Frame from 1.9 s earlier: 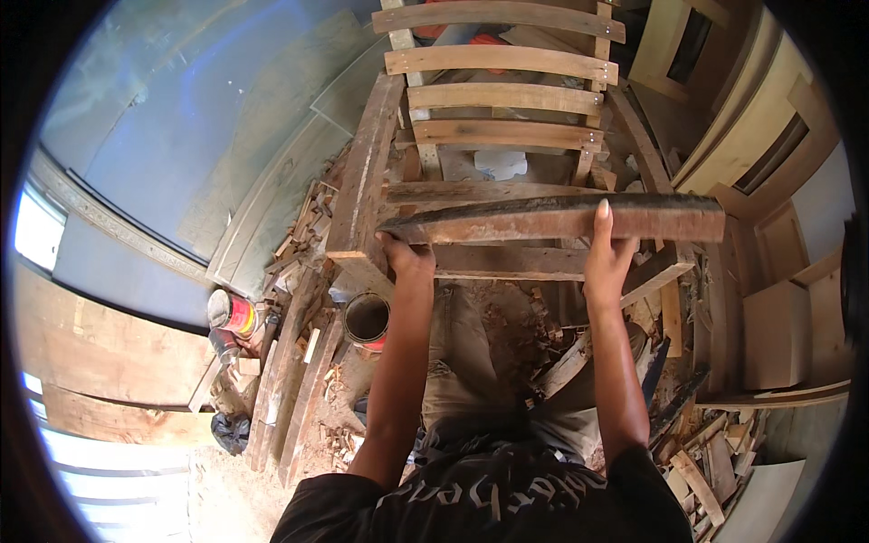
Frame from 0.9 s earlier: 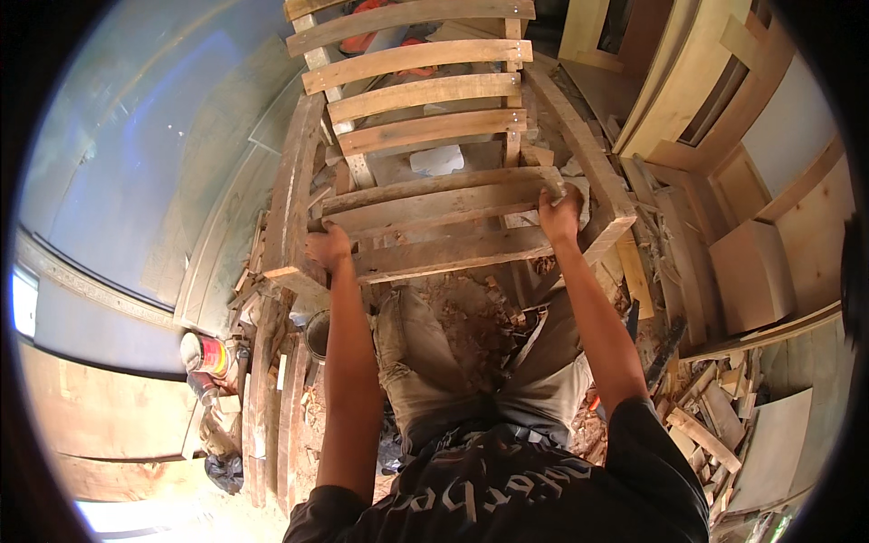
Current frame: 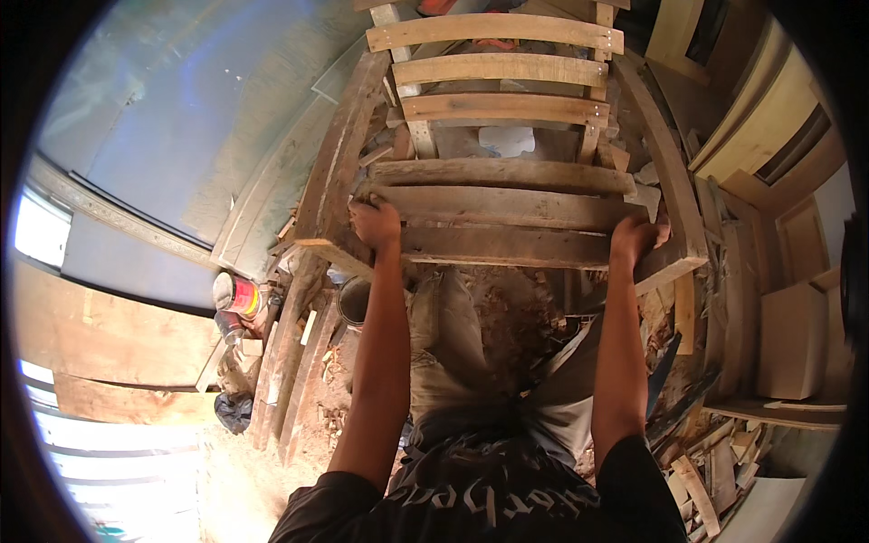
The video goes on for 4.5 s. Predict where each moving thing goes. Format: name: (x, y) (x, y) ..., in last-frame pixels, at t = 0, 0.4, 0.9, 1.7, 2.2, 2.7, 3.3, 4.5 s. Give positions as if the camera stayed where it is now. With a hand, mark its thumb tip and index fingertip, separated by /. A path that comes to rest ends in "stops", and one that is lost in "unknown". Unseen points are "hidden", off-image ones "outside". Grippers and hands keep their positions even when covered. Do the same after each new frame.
left hand: (378, 193)/(365, 202) (372, 202)/(360, 206) (367, 206)/(355, 210) (363, 216)/(356, 218) (368, 211)/(366, 209) (365, 216)/(362, 213) (357, 206)/(348, 203) (373, 200)/(362, 195)
right hand: (645, 215)/(662, 217) (642, 221)/(656, 212) (644, 220)/(654, 210) (644, 227)/(653, 218) (657, 234)/(665, 227) (657, 231)/(663, 224) (657, 227)/(664, 223) (638, 227)/(656, 213)

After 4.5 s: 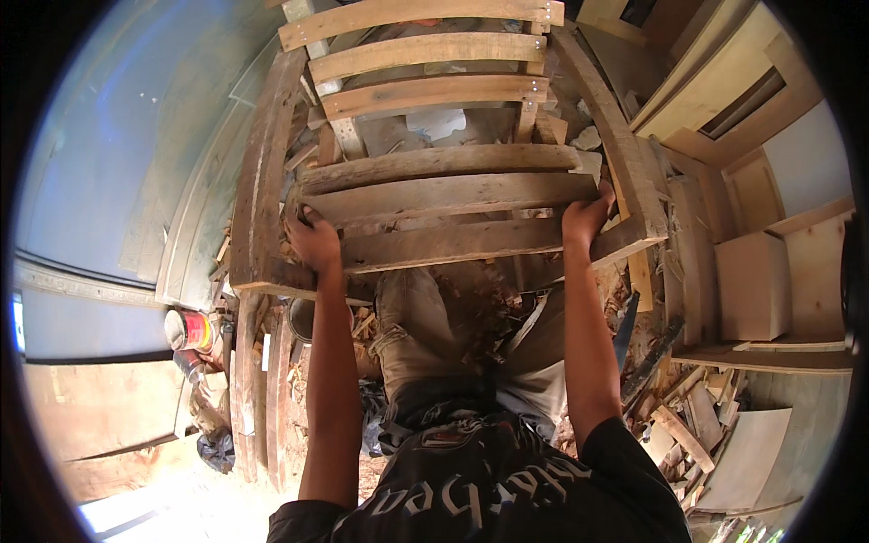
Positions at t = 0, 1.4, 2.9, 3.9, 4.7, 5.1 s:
weathered wooden plank with black-painted face: (451, 194) (449, 194) (454, 185) (441, 202) (443, 220) (443, 213)
left hand: (306, 211)/(293, 207) (310, 206)/(296, 208) (308, 198)/(290, 210) (296, 230)/(290, 229) (305, 226)/(296, 223) (304, 229)/(293, 227)
right hand: (586, 199)/(604, 184) (581, 193)/(602, 182) (587, 191)/(599, 185) (614, 205)/(620, 201) (622, 216)/(627, 210) (614, 213)/(619, 209)

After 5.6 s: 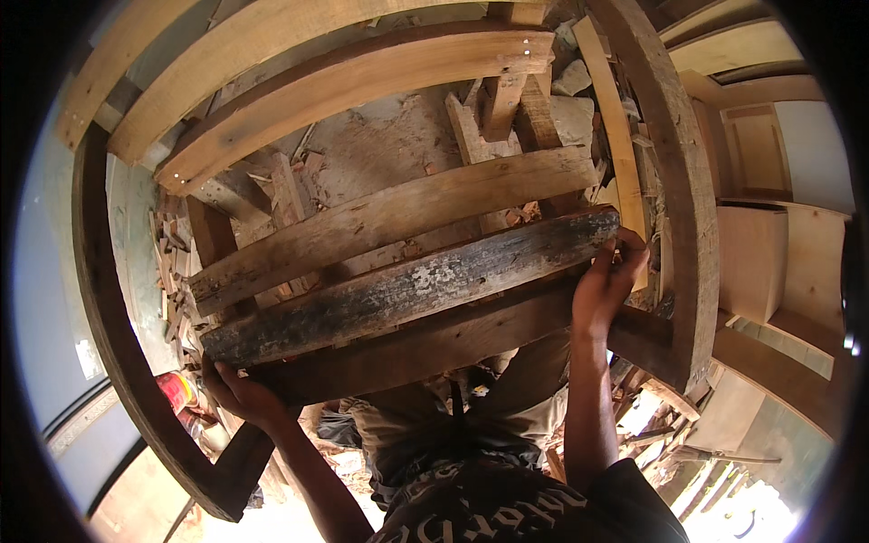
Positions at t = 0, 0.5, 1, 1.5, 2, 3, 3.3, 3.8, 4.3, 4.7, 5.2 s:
weathered wooden plank with black-painted face: (414, 288) (413, 286) (392, 257) (394, 244) stops
hand saw with orange handle: (610, 351) (610, 351) (610, 351) (610, 351) (595, 322) (594, 378) (594, 368) (601, 375) (610, 390) (608, 388) (600, 369)
left hand: (214, 363)/(206, 351) (214, 362)/(204, 349) (213, 337)/(193, 327) (490, 392)/(491, 377) (521, 363)/(530, 352) (540, 236)/(548, 202) (535, 234)/(550, 207) (526, 233)/(545, 206) (533, 241)/(546, 211) stops
right hand: (610, 244)/(618, 234) (607, 246)/(615, 232) (591, 229)/(606, 206) (592, 366)/(595, 364) (565, 369)/(578, 356) (587, 448)/(591, 445) (593, 432)/(594, 430) (601, 439)/(603, 435) (609, 446)/(610, 444) (610, 444)/(612, 444) (607, 436)/(608, 435)

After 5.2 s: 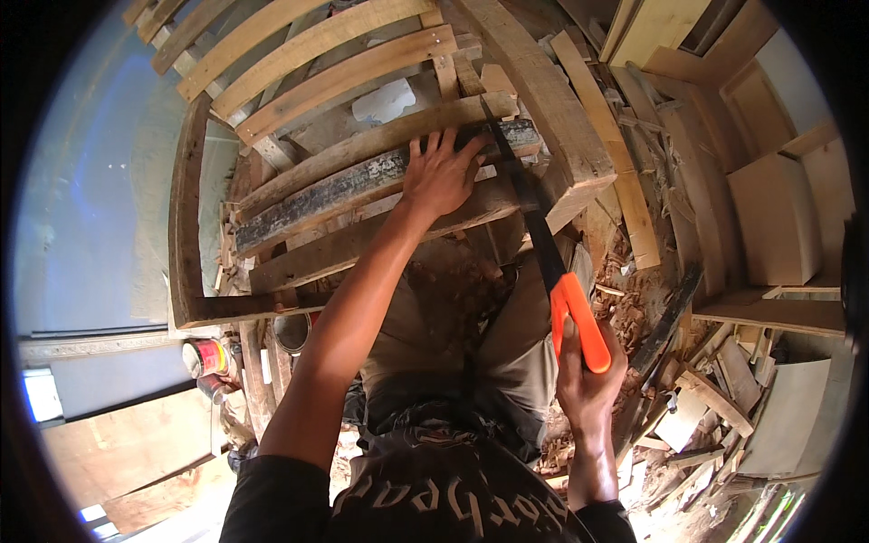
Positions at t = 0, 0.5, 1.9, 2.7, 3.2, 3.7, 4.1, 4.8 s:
weathered wooden plank with black-painted face: (380, 176) (380, 176) (380, 176) (380, 176) (380, 176) (385, 175) (367, 186) (360, 191)
hand saw with orange handle: (545, 247) (546, 246) (549, 266) (600, 255) (425, 289) (428, 251) (358, 245) (340, 253)
left hand: (476, 160)/(485, 138) (478, 159)/(486, 136) (479, 159)/(488, 139) (477, 155)/(459, 115) (197, 352)/(200, 338) (256, 238)/(253, 218) (253, 250)/(248, 225) (249, 259)/(231, 238)
right hand: (570, 330)/(577, 338) (569, 337)/(576, 352) (570, 336)/(570, 339) (577, 387)/(582, 377) (468, 400)/(480, 394) (439, 364)/(457, 363) (376, 339)/(394, 340) (353, 352)/(361, 345)

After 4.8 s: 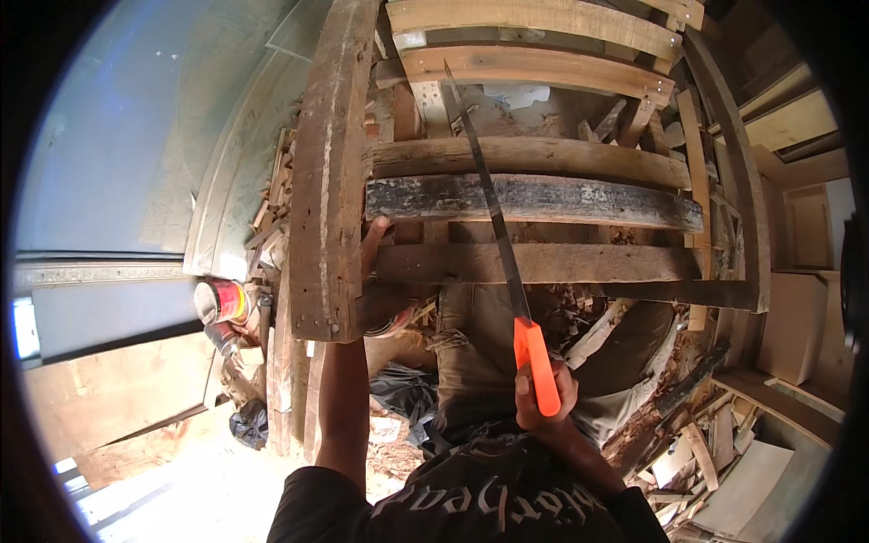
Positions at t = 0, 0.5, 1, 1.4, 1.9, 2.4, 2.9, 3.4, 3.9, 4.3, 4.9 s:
weathered wooden plank with black-painted face: (538, 200) (550, 197) (544, 186) (545, 187) (540, 186) (541, 182) (528, 181) (537, 204) (519, 201) stops
hand saw with orange handle: (511, 265) (495, 263) (541, 280) (554, 288) (535, 294) (488, 313) (456, 310) (533, 313) (434, 336) (418, 338) (417, 332)
left hand: (362, 229)/(334, 193) (365, 221)/(358, 192) (360, 238)/(350, 210) (363, 219)/(358, 197) (359, 206)/(349, 189) (364, 198)/(346, 178) (343, 224)/(339, 191) (327, 216)/(340, 207) (356, 212)/(362, 200) (366, 218)/(374, 204) (373, 219)/(380, 203)
right hand: (509, 377)/(526, 373) (501, 378)/(522, 378) (530, 384)/(550, 381) (543, 392)/(561, 385) (522, 392)/(542, 390) (493, 400)/(509, 399) (466, 405)/(481, 386) (508, 418)/(528, 416) (426, 448)/(439, 451) (397, 434)/(403, 435) (394, 430)/(400, 431)

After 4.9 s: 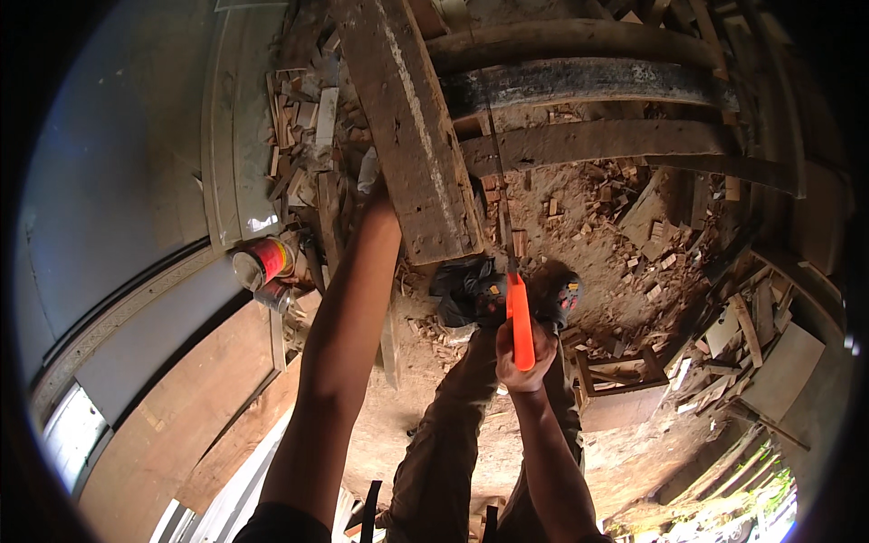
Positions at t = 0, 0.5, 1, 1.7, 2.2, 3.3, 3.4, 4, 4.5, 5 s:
weathered wooden plank with black-painted face: (570, 80) (574, 82) (579, 79) (572, 82) (571, 82) (580, 77) (572, 76) (577, 80) (581, 77) (625, 75)
hand saw with orange handle: (505, 224) (504, 227) (512, 228) (516, 240) (513, 236) (515, 203) (513, 225) (517, 207) (520, 210) (594, 415)
left hand: (428, 118)/(427, 102) (439, 112)/(439, 96) (440, 119)/(440, 104) (442, 122)/(441, 107) (441, 125)/(441, 110) (441, 130)/(442, 116) (441, 127)/(442, 113) (429, 132)/(432, 119) (434, 130)/(437, 117) (433, 172)/(424, 136)
right hand: (502, 329)/(509, 329) (506, 328)/(511, 325) (515, 329)/(518, 323) (515, 332)/(517, 325) (512, 338)/(518, 335) (516, 309)/(518, 304) (517, 319)/(520, 314) (517, 312)/(522, 316) (526, 311)/(530, 323) (589, 470)/(591, 476)

